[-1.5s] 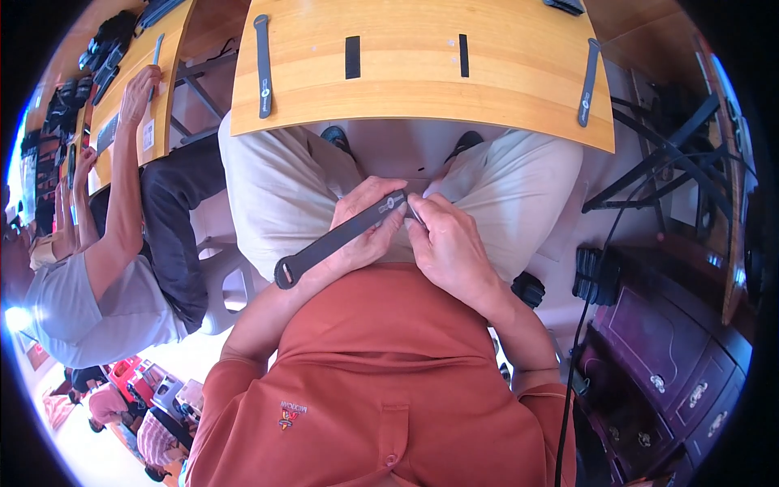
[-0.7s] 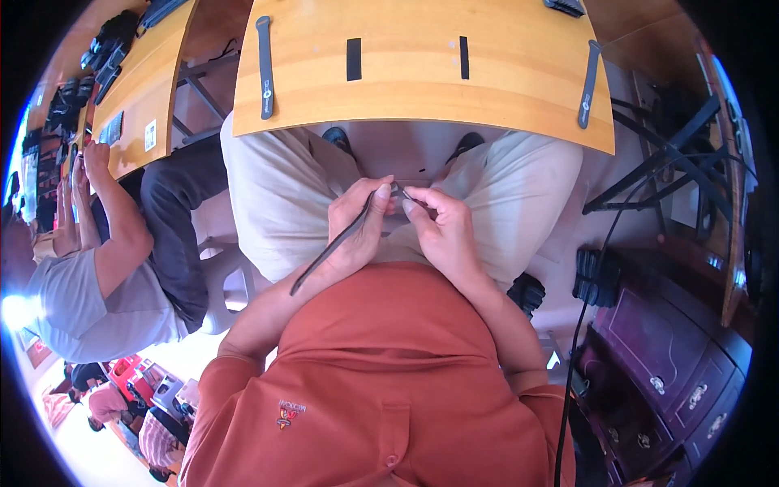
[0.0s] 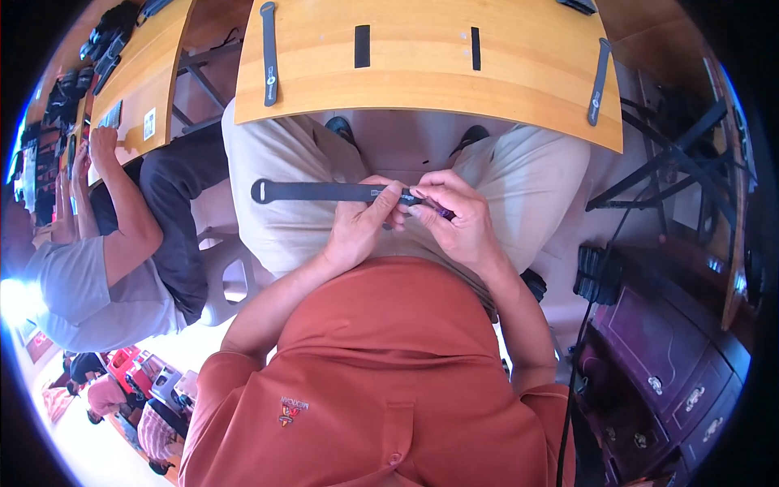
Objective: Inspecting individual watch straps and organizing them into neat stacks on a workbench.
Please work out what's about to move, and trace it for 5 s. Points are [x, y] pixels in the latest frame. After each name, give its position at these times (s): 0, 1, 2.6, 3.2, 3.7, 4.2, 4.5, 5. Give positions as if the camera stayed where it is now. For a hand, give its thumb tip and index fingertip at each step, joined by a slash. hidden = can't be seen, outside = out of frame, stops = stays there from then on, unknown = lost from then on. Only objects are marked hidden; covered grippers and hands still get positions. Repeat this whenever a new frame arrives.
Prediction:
gray strap with white logo: [331, 192] [335, 185] [343, 164] [403, 156] [414, 146] [354, 183] [360, 179] [340, 155]
gray strap with white logo: [331, 191] [334, 184] [343, 163] [404, 157] [414, 147] [355, 183] [360, 180] [337, 156]
small purple screwdriver: [436, 207] [416, 215] hidden hidden hidden hidden hidden hidden
left hand: [391, 185]/[402, 192] [393, 196]/[398, 184] [404, 221]/[404, 192] [395, 237]/[411, 216] [405, 233]/[402, 229] [408, 265]/[409, 259] [401, 267]/[400, 259] [403, 269]/[401, 263]
right hand: [416, 208]/[416, 188] [425, 220]/[424, 202] [424, 225]/[414, 210] [429, 233]/[418, 228] [418, 239]/[419, 211] [420, 251]/[422, 242] [403, 264]/[406, 241] [422, 242]/[417, 224]

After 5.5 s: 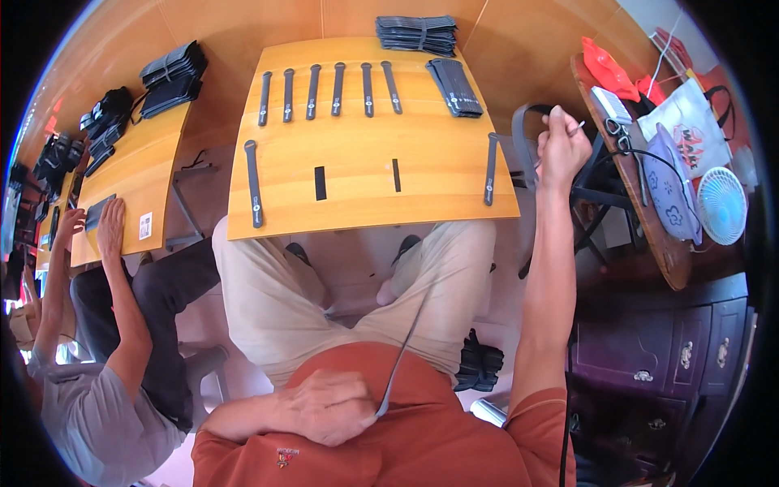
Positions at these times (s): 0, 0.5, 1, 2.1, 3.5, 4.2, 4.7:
gray strap with white logo: [405, 342] [353, 320] [362, 340] [378, 328] [364, 296] [368, 290] [336, 281]
gray strap with white logo: [520, 134] [434, 153] stops
small purple screwdriver: [576, 128] hidden hidden hidden [421, 88] stops
left hand: [371, 411]/[367, 409] [358, 390]/[352, 387] [356, 373]/[349, 370] [364, 360]/[362, 356] [365, 345]/[358, 344] [367, 320]/[360, 319] [341, 279]/[355, 281]
right hand: [553, 109]/[544, 111] [451, 187]/[451, 179] [472, 206]/[469, 186] [633, 198]/[637, 188] [423, 98]/[427, 99] [383, 262]/[372, 251] [386, 319]/[368, 312]

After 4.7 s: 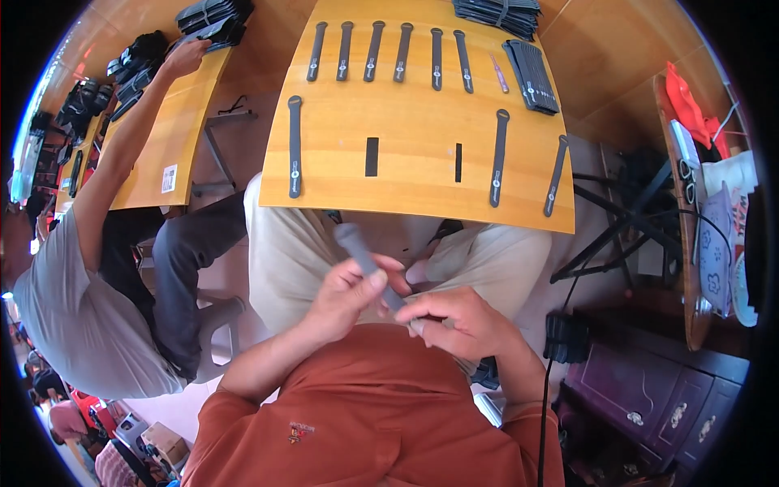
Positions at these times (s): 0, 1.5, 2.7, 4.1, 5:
gray strap with white logo: [375, 274] [426, 193] [417, 146] stops
left hand: [381, 273]/[395, 275] [378, 193]/[377, 191] [361, 141]/[358, 141] stops
right hand: [421, 325]/[404, 315] [481, 193]/[484, 192] [478, 151]/[479, 150] stops

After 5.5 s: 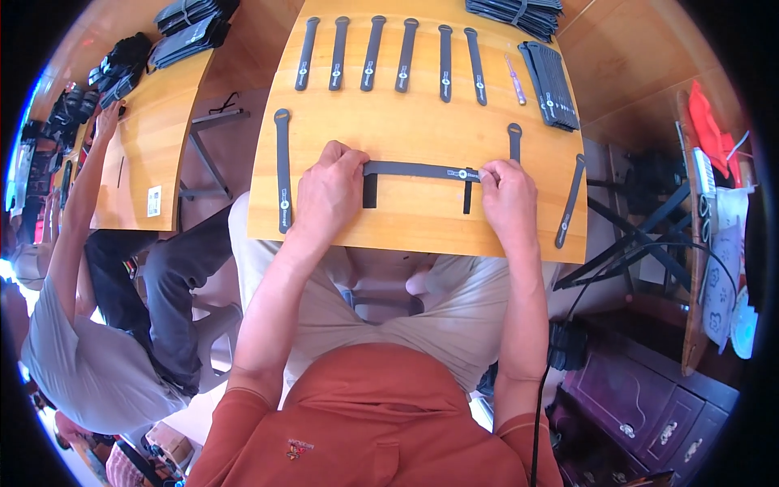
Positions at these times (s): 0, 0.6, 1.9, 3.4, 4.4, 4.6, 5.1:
gray strap with white logo: [515, 147] [515, 147] [520, 223] [428, 189] [416, 172] stops
left hand: [356, 168]/[363, 159] [359, 169]/[363, 161] [417, 239]/[413, 234] [362, 180]/[363, 174] [354, 172]/[354, 171] stops
right hand: [487, 173]/[488, 172] [405, 201]/[424, 162] [513, 275]/[521, 255] [492, 193]/[492, 183] [489, 180]/[488, 174] [489, 180]/[489, 175] [493, 186]/[491, 179]

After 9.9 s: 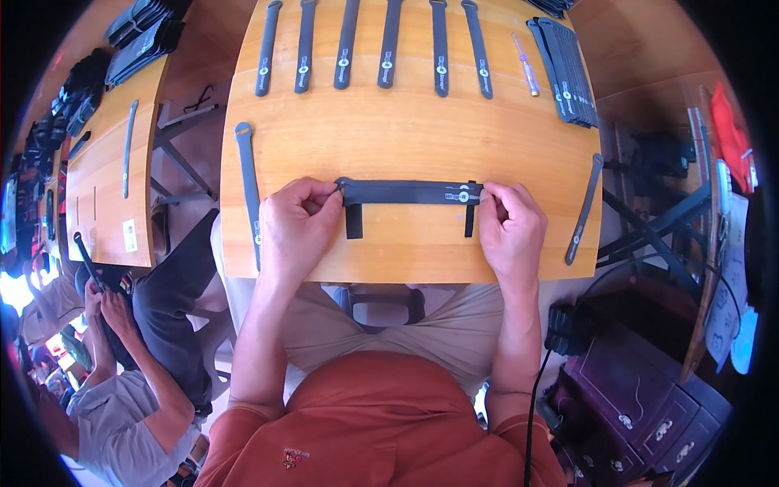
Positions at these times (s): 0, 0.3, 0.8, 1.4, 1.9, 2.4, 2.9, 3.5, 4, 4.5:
gray strap with white logo: [250, 189] [250, 189] [250, 189] [250, 189] [250, 189] [275, 265] [317, 293] [405, 214] [413, 202] [413, 198]
left hand: [334, 193]/[332, 193] [332, 191]/[333, 185] [389, 224]/[384, 184] [389, 233]/[363, 182] [223, 296]/[222, 276] [271, 291]/[290, 288] [278, 282]/[288, 277] [323, 216]/[329, 214] [335, 205]/[336, 207] [337, 201]/[337, 204]
right hand: [489, 196]/[489, 187] [489, 192]/[492, 186] [436, 213]/[443, 183] [463, 220]/[481, 184] [284, 277]/[276, 245] [314, 338]/[304, 330] [370, 356]/[369, 359] [484, 238]/[487, 219] [492, 208]/[492, 198] [491, 201]/[493, 193]

